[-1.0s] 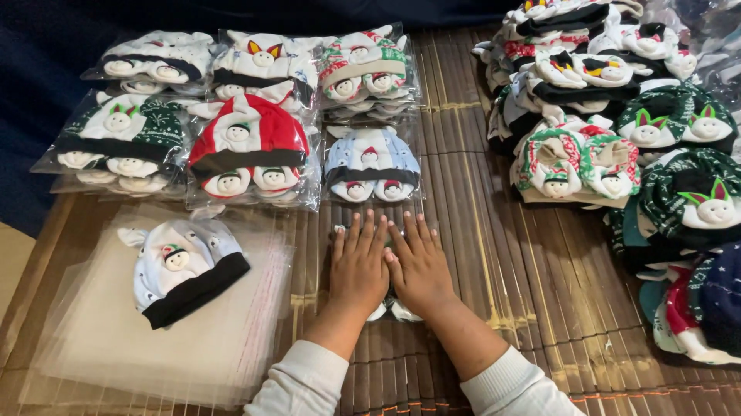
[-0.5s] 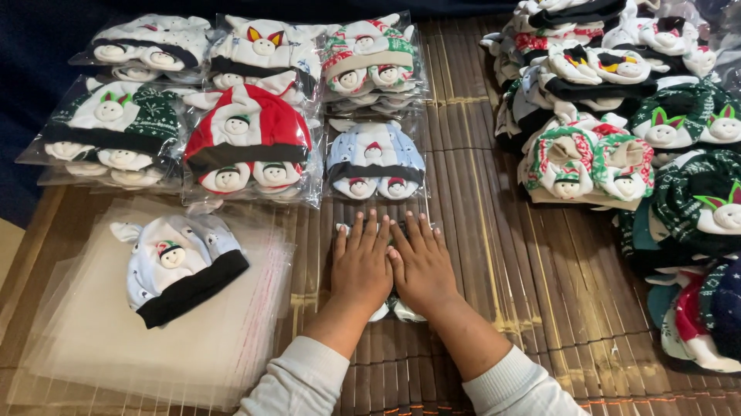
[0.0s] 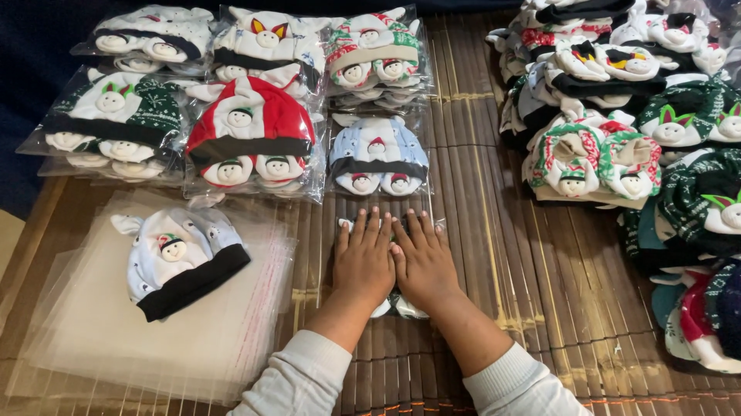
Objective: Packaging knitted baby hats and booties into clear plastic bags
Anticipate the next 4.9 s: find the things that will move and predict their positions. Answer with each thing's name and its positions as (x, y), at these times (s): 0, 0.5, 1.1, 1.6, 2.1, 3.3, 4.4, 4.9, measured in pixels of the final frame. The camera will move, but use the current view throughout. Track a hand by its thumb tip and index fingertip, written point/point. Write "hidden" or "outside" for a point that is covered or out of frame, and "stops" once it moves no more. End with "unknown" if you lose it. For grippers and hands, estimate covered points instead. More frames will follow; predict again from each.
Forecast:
left hand: (390, 247)/(388, 215) (391, 247)/(388, 217) (387, 245)/(386, 214) (387, 240)/(373, 213) (386, 243)/(381, 218) (388, 265)/(384, 231) (323, 274)/(330, 254) (338, 294)/(353, 294)
right hand: (394, 248)/(396, 221) (395, 248)/(396, 222) (392, 246)/(401, 218) (393, 246)/(402, 220) (393, 250)/(401, 221) (394, 267)/(389, 235) (373, 333)/(372, 268) (384, 332)/(381, 282)

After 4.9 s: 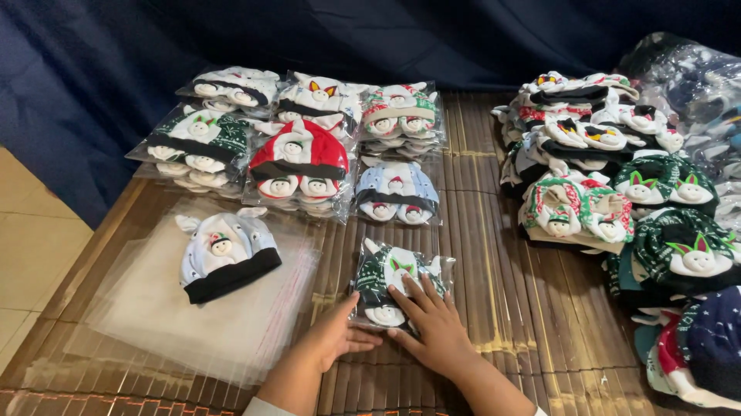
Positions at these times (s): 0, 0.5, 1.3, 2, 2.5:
bagged dark green hat and booties set: (401, 289) (402, 307) (426, 222) (407, 187) (403, 185)
left hand: (353, 295)/(364, 302) (368, 306)/(360, 291) (393, 217)/(386, 201) (405, 187)/(407, 164) (436, 208)/(428, 180)
right hand: (390, 333)/(392, 287) (391, 363)/(387, 316) (462, 288)/(480, 260) stops

